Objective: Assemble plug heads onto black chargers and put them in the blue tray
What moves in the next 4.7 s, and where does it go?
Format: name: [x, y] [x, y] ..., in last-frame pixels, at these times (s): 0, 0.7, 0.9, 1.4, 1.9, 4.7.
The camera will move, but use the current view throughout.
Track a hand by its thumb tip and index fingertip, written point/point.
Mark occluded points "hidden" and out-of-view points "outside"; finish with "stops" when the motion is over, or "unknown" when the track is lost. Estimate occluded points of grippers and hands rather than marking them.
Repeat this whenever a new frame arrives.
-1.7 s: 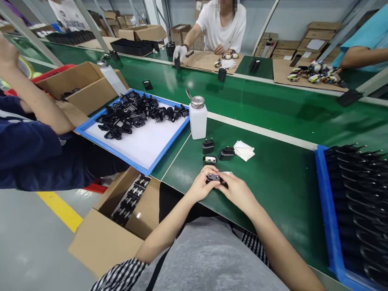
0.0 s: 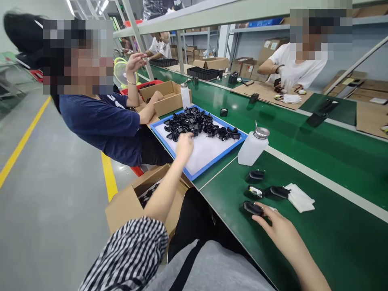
black plug head: hidden [271, 188] [266, 191] [257, 190] [257, 188] hidden
left hand: [196, 144]/[198, 138] [259, 180]/[265, 180] [245, 187]/[252, 175] [251, 195]/[253, 185] [250, 195]/[250, 188] unknown
right hand: [254, 214]/[252, 204] [268, 190]/[263, 178] [262, 192]/[260, 183] [256, 195]/[255, 185] [256, 196]/[256, 190] unknown

